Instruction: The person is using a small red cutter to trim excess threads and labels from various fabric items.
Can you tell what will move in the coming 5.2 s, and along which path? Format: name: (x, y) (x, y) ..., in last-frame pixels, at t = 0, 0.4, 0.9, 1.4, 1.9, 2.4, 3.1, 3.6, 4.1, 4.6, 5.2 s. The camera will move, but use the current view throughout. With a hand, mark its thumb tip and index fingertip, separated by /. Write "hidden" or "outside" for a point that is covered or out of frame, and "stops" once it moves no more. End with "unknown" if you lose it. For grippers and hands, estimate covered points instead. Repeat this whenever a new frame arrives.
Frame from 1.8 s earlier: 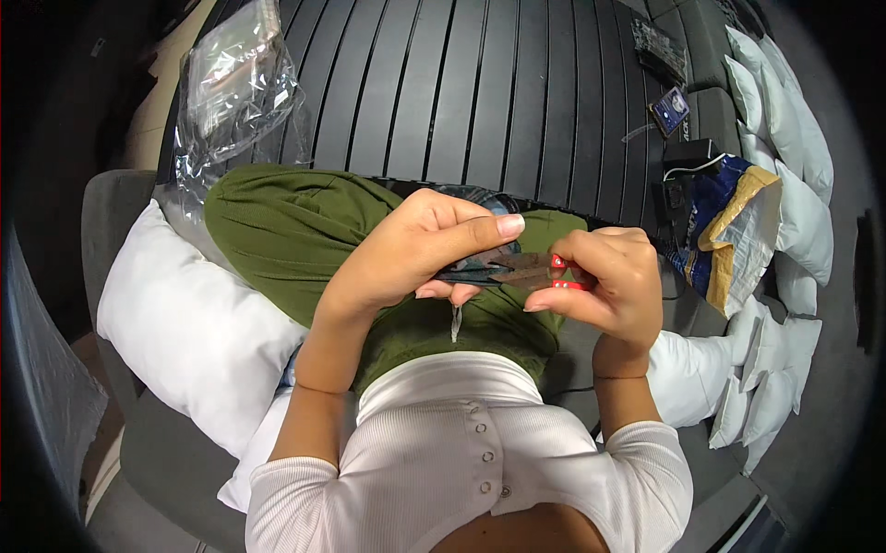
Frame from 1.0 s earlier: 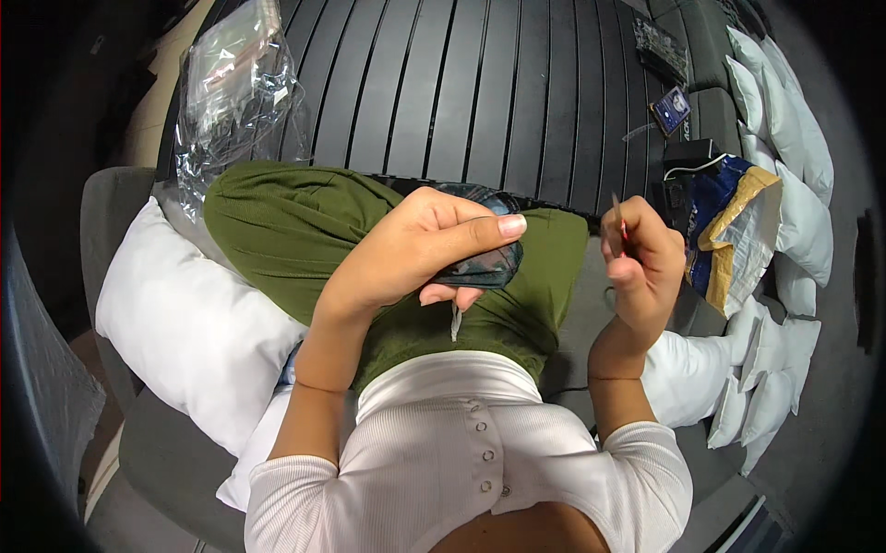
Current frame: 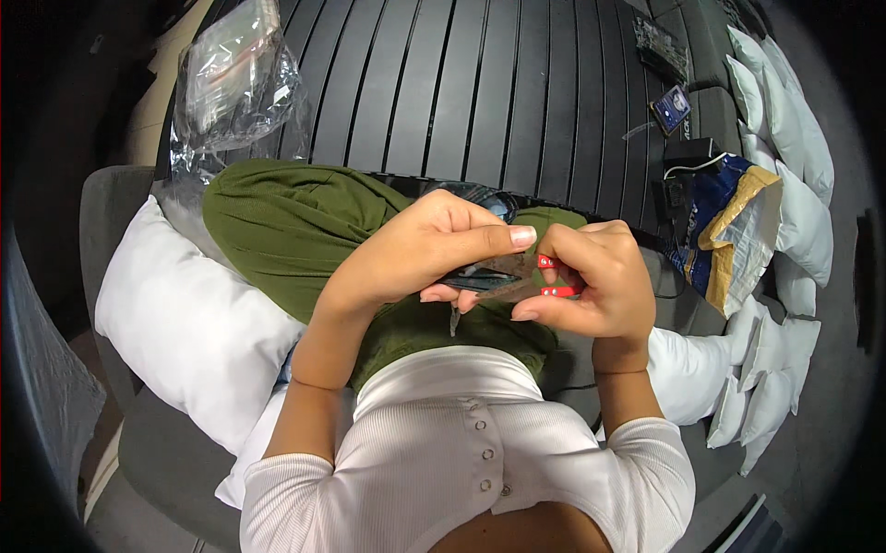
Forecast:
red-handled thread snips: (537, 279) (538, 281) (593, 263) (543, 284) (538, 282) (552, 286) (552, 276) (601, 230) (614, 205) (586, 208) (662, 174)
dark camouflage fabric sleeve: (479, 272) (480, 274) (488, 270) (482, 274) (480, 275) (485, 274) (480, 275) (497, 282) (491, 278) (498, 276) (526, 242)
left hand: (527, 231)/(519, 275) (530, 234)/(519, 277) (531, 233)/(499, 284) (530, 234)/(505, 283) (528, 233)/(512, 282) (531, 237)/(509, 289) (524, 232)/(497, 286) (519, 235)/(506, 274) (506, 228)/(503, 272) (512, 241)/(508, 269) (479, 226)/(467, 237)
right hand: (510, 327)/(568, 274) (509, 331)/(569, 275) (543, 307)/(601, 257) (514, 340)/(574, 277) (511, 335)/(569, 274) (522, 342)/(576, 277) (520, 326)/(576, 266) (538, 277)/(585, 245) (565, 244)/(597, 229) (543, 259)/(578, 231) (636, 212)/(647, 199)

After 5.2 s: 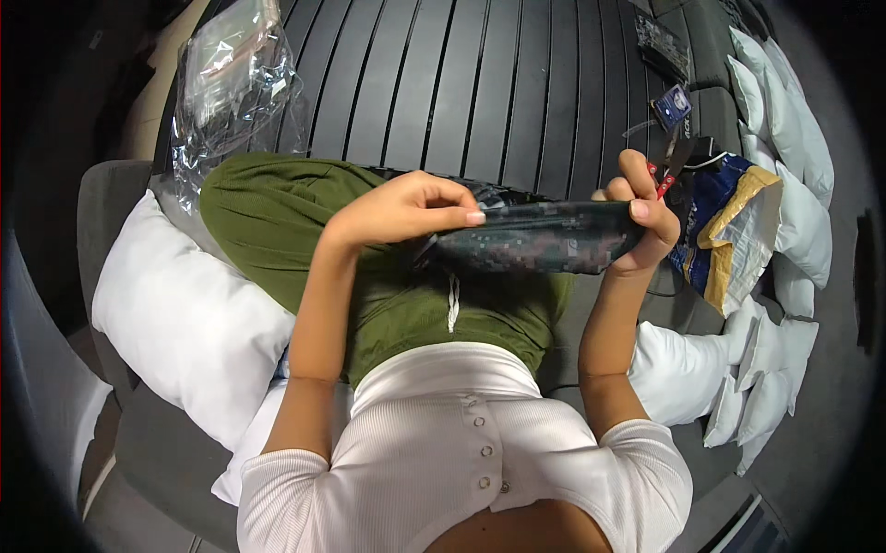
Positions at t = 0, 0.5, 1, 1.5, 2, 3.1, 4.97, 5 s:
red-handled thread snips: (663, 171) (664, 155) (651, 172) (746, 208) (709, 192) (644, 191) (682, 255) (683, 255)
dark camouflage fabric sleeve: (526, 238) (520, 248) (490, 202) (569, 209) (481, 89) (474, 121) (580, 147) (581, 147)
left hand: (479, 221)/(466, 232) (424, 300)/(493, 209) (423, 130)/(432, 89) (439, 243)/(432, 220) (292, 110)/(294, 81) (354, 77)/(350, 80) (562, 213)/(554, 154) (563, 211)/(559, 165)
right hand: (637, 209)/(648, 197) (632, 162)/(644, 166) (616, 181)/(634, 184) (715, 176)/(723, 201) (703, 171)/(706, 179) (626, 173)/(640, 187) (592, 212)/(645, 245) (595, 212)/(647, 247)

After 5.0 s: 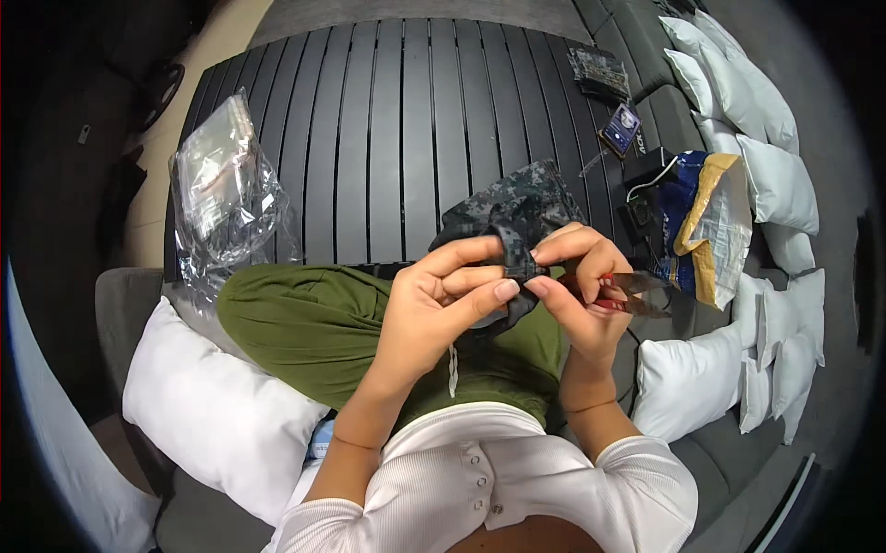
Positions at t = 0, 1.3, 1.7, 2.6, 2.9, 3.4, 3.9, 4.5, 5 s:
red-handled thread snips: (617, 292) (630, 300) (628, 282) (568, 293) (610, 302) (566, 261) (550, 246) (555, 256) (573, 247)
dark camouflage fabric sleeve: (509, 228) (531, 242) (529, 244) (507, 284) (505, 291) (491, 302) (484, 308) (479, 307) (492, 302)
left hand: (504, 287)/(499, 245) (517, 282)/(513, 269) (506, 277)/(494, 264) (483, 263)/(489, 273) (489, 280)/(501, 284) (481, 274)/(487, 258) (473, 264)/(460, 210) (452, 283)/(459, 254) (479, 305)/(489, 304)
right hand: (530, 281)/(584, 295) (541, 290)/(597, 299) (638, 317)/(601, 276) (586, 329)/(556, 282) (540, 316)/(588, 290) (501, 305)/(549, 268) (492, 280)/(531, 262) (509, 289)/(539, 270) (523, 269)/(556, 262)

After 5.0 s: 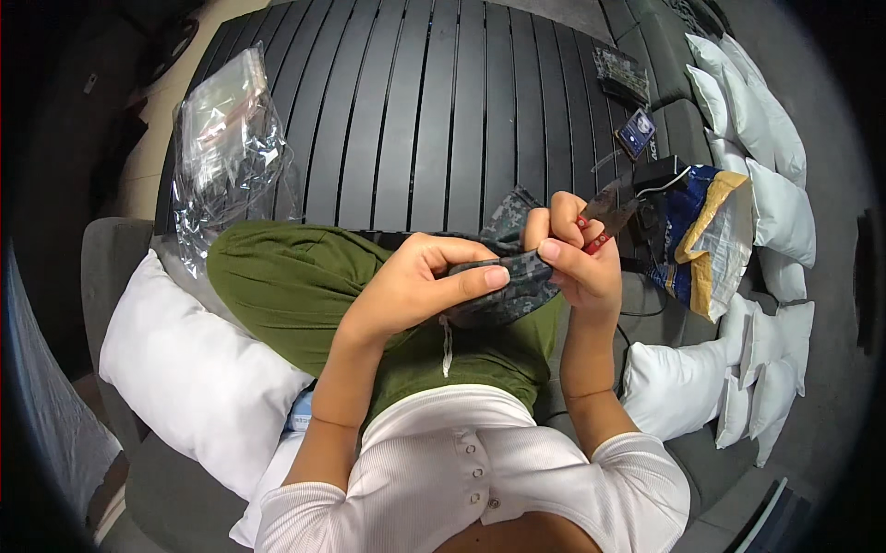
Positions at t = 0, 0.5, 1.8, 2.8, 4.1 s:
red-handled thread snips: (597, 229) (601, 262) (562, 314) (577, 305) (587, 300)
dark camouflage fabric sleeve: (509, 276) (509, 269) (515, 267) (514, 256) (515, 259)
left hand: (497, 277)/(504, 279) (485, 263)/(490, 255) (494, 280)/(489, 268) (512, 288)/(512, 277) (525, 304)/(529, 269)
right hand: (546, 245)/(577, 244) (642, 263)/(583, 248) (512, 341)/(541, 303) (529, 269)/(545, 266) (550, 277)/(550, 271)

